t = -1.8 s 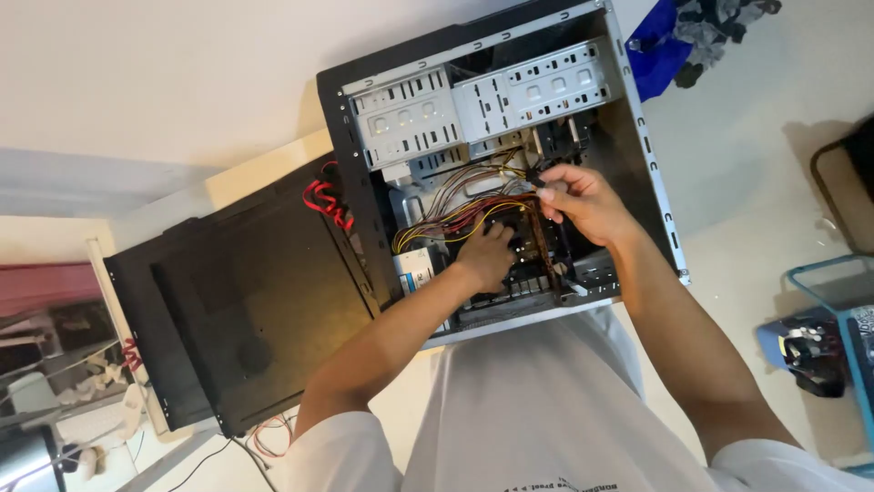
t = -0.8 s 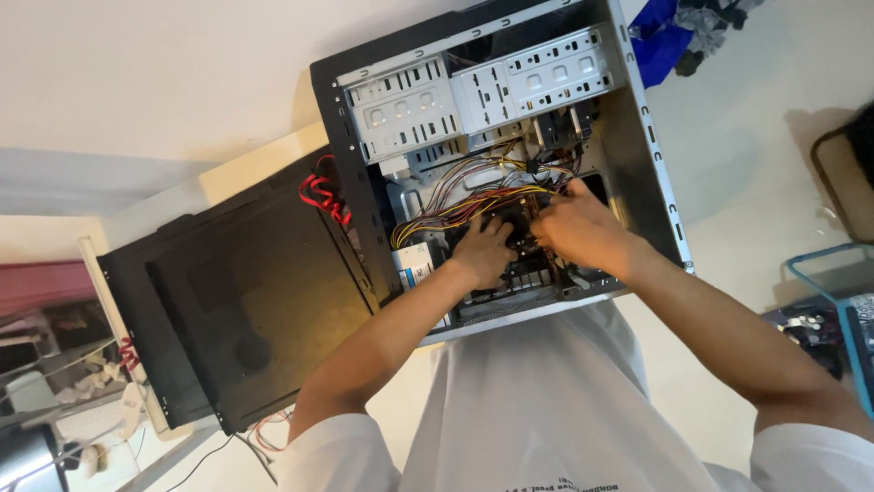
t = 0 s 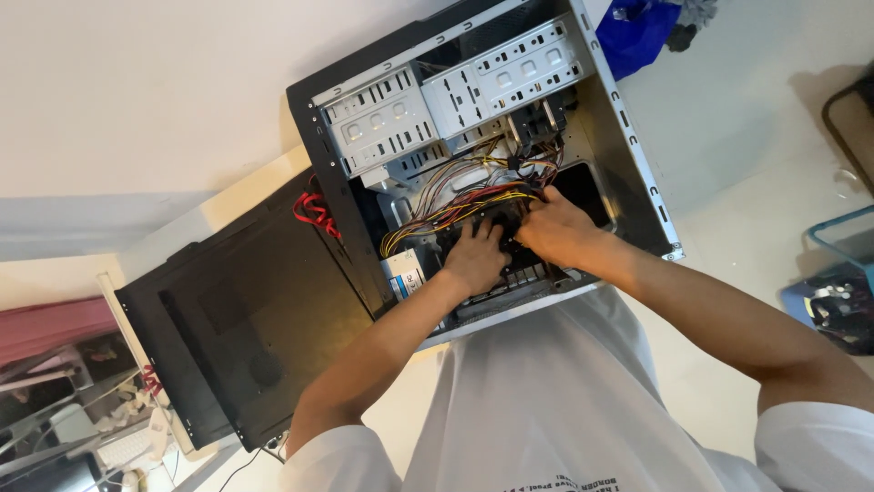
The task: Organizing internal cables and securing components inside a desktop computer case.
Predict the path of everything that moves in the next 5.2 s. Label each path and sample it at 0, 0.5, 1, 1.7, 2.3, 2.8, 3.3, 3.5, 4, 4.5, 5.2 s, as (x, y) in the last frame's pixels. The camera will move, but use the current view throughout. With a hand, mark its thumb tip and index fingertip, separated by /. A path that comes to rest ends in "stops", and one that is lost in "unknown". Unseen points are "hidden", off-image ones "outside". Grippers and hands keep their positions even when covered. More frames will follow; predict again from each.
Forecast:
left hand: (498, 277)/(501, 261) (501, 278)/(502, 264) (494, 283)/(495, 272) (485, 283)/(490, 273) (496, 282)/(493, 269) (489, 290)/(485, 299) (485, 281)/(484, 293) (485, 277)/(486, 287) (488, 276)/(487, 284) (493, 276)/(490, 268) (488, 278)/(488, 232)
right hand: (522, 230)/(535, 236) (529, 234)/(539, 245) (517, 248)/(525, 253) (517, 248)/(523, 256) (514, 249)/(523, 260) (519, 249)/(523, 258) (516, 247)/(520, 257) (513, 246)/(518, 257) (516, 247)/(523, 256) (514, 246)/(520, 257) (512, 254)/(517, 262)

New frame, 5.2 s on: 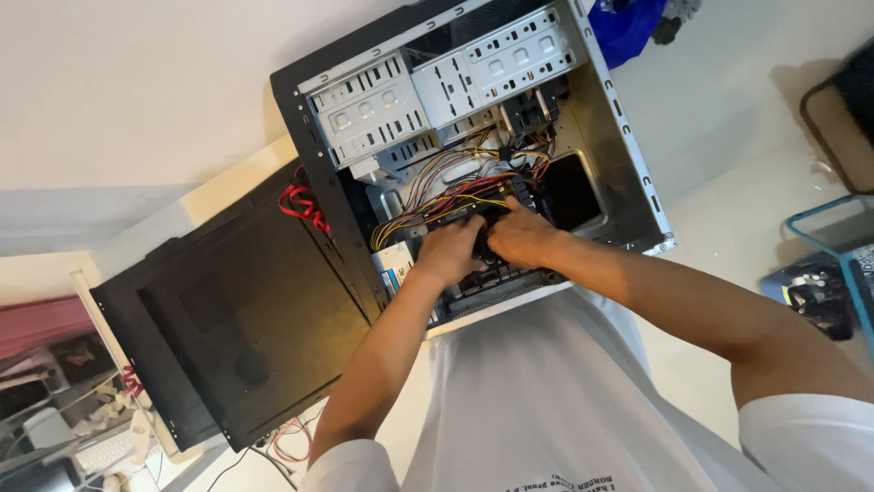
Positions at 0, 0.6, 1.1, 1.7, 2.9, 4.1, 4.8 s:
left hand: (481, 270)/(481, 225) (476, 248)/(480, 221) (479, 250)/(482, 227) (478, 250)/(480, 226) (478, 248)/(477, 222) (474, 244)/(476, 222) (467, 242)/(471, 226)

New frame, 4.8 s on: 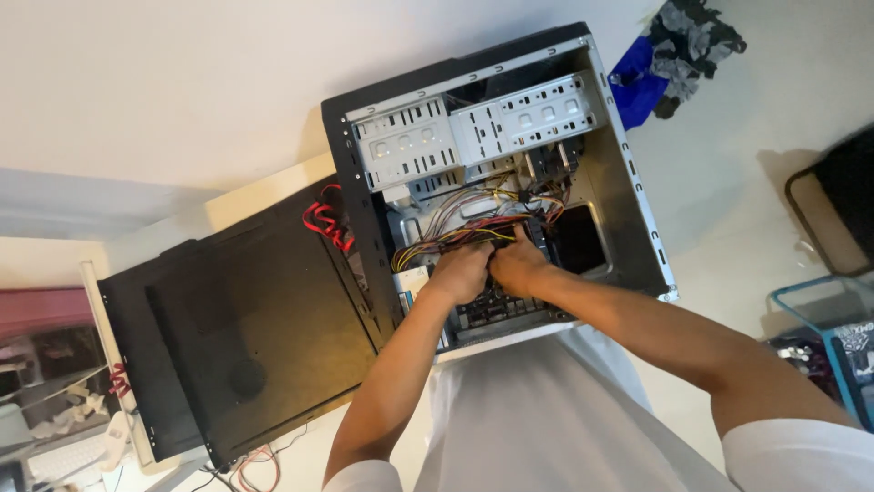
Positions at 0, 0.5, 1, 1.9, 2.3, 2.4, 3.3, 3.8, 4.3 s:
left hand: (483, 271)/(487, 257) (476, 267)/(484, 253) (488, 272)/(486, 257) (489, 273)/(485, 258) (481, 268)/(481, 267) (483, 266)/(482, 264) (511, 329)/(510, 302) (411, 305)/(360, 283) (409, 299)/(364, 277)

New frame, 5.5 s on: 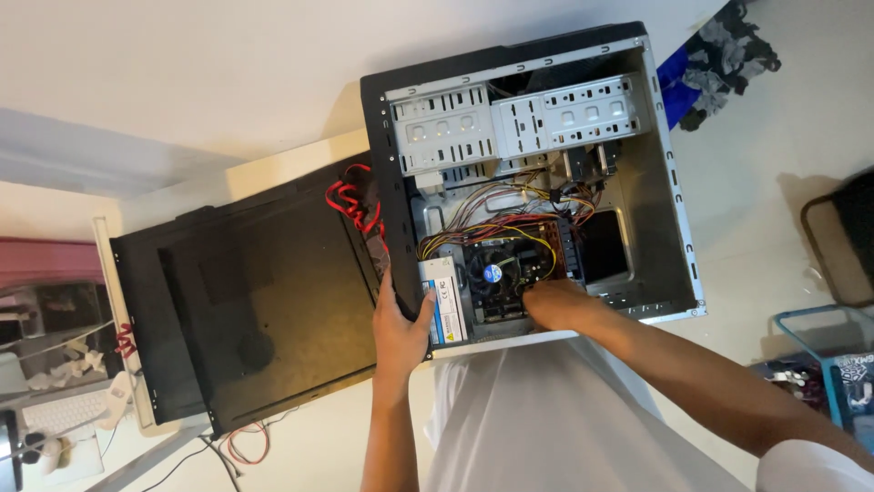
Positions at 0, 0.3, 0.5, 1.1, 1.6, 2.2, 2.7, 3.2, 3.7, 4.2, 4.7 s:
left hand: (430, 288)/(389, 259) (432, 292)/(389, 264) (432, 291)/(389, 262) (438, 293)/(397, 260) (433, 295)/(395, 265) (504, 251)/(492, 225) (538, 219)/(541, 194) (535, 213)/(537, 207) (538, 213)/(538, 200) (553, 215)/(537, 206) (538, 206)/(531, 202)
right hand: (532, 305)/(546, 325) (529, 302)/(543, 322) (527, 302)/(542, 327) (564, 236)/(564, 244) (569, 205)/(566, 215) (557, 209)/(560, 208) (556, 208)/(551, 208) (555, 209)/(553, 214) (548, 223)/(551, 214) (563, 205)/(561, 221) (565, 212)/(558, 203)

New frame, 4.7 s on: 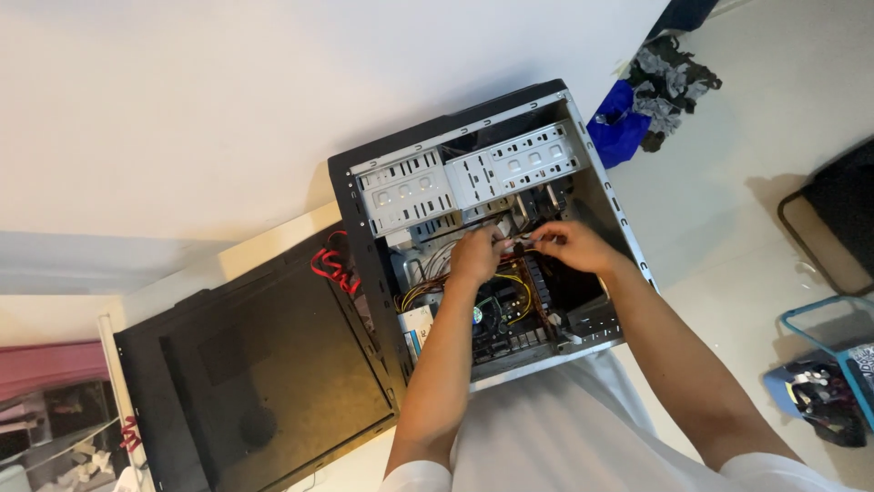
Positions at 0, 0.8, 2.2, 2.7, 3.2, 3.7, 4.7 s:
multicolored power cable bundle: (478, 267) (489, 259) (490, 261) (490, 259) (489, 247) (486, 250) (475, 272)
yellow and black power cable: (504, 276) (504, 276) (504, 276) (504, 276) (504, 276) (504, 276) (484, 289)
left hand: (509, 244)/(503, 242) (493, 236)/(495, 223) (490, 236)/(491, 224) (498, 262)/(491, 254) (475, 226)/(474, 215) (466, 262)/(469, 255) (522, 309)/(515, 290)
right hand: (536, 246)/(530, 239) (554, 242)/(553, 243) (551, 262)/(554, 253) (539, 259)/(559, 256) (538, 238)/(540, 217) (550, 213)/(542, 210) (563, 258)/(556, 253)

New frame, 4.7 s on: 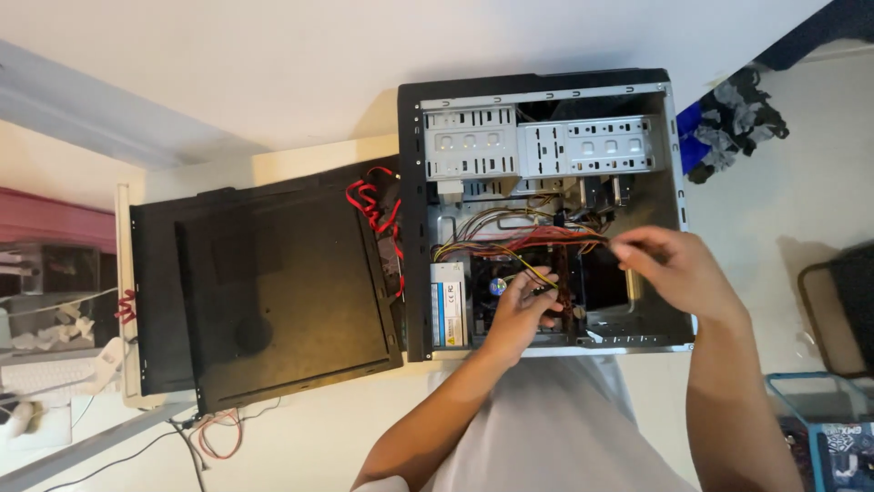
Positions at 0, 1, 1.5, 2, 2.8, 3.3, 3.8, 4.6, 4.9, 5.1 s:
multicolored power cable bundle: (526, 242) (509, 239) (509, 237) (503, 237) (506, 235) (510, 236) (514, 211) (518, 218) (513, 212) (509, 215)
yellow and black power cable: (522, 262) (521, 250) (524, 243) (528, 253) (517, 258) (519, 252) (524, 238) (503, 228) stops
left hand: (553, 293)/(550, 273) (530, 290)/(526, 270) (534, 289)/(527, 273) (521, 292)/(520, 278) (538, 290)/(535, 271) (537, 290)/(541, 259) (562, 288)/(539, 298) (543, 304)/(536, 289) (526, 301)/(518, 286) (540, 298)/(528, 272)
right hand: (617, 253)/(610, 246) (542, 285)/(535, 262) (554, 272)/(555, 291) (563, 260)/(554, 258) (565, 279)/(548, 283) (545, 280)/(547, 268) (560, 256)/(562, 252) (575, 241)/(568, 248) (560, 266)/(558, 260) (553, 279)/(551, 270)

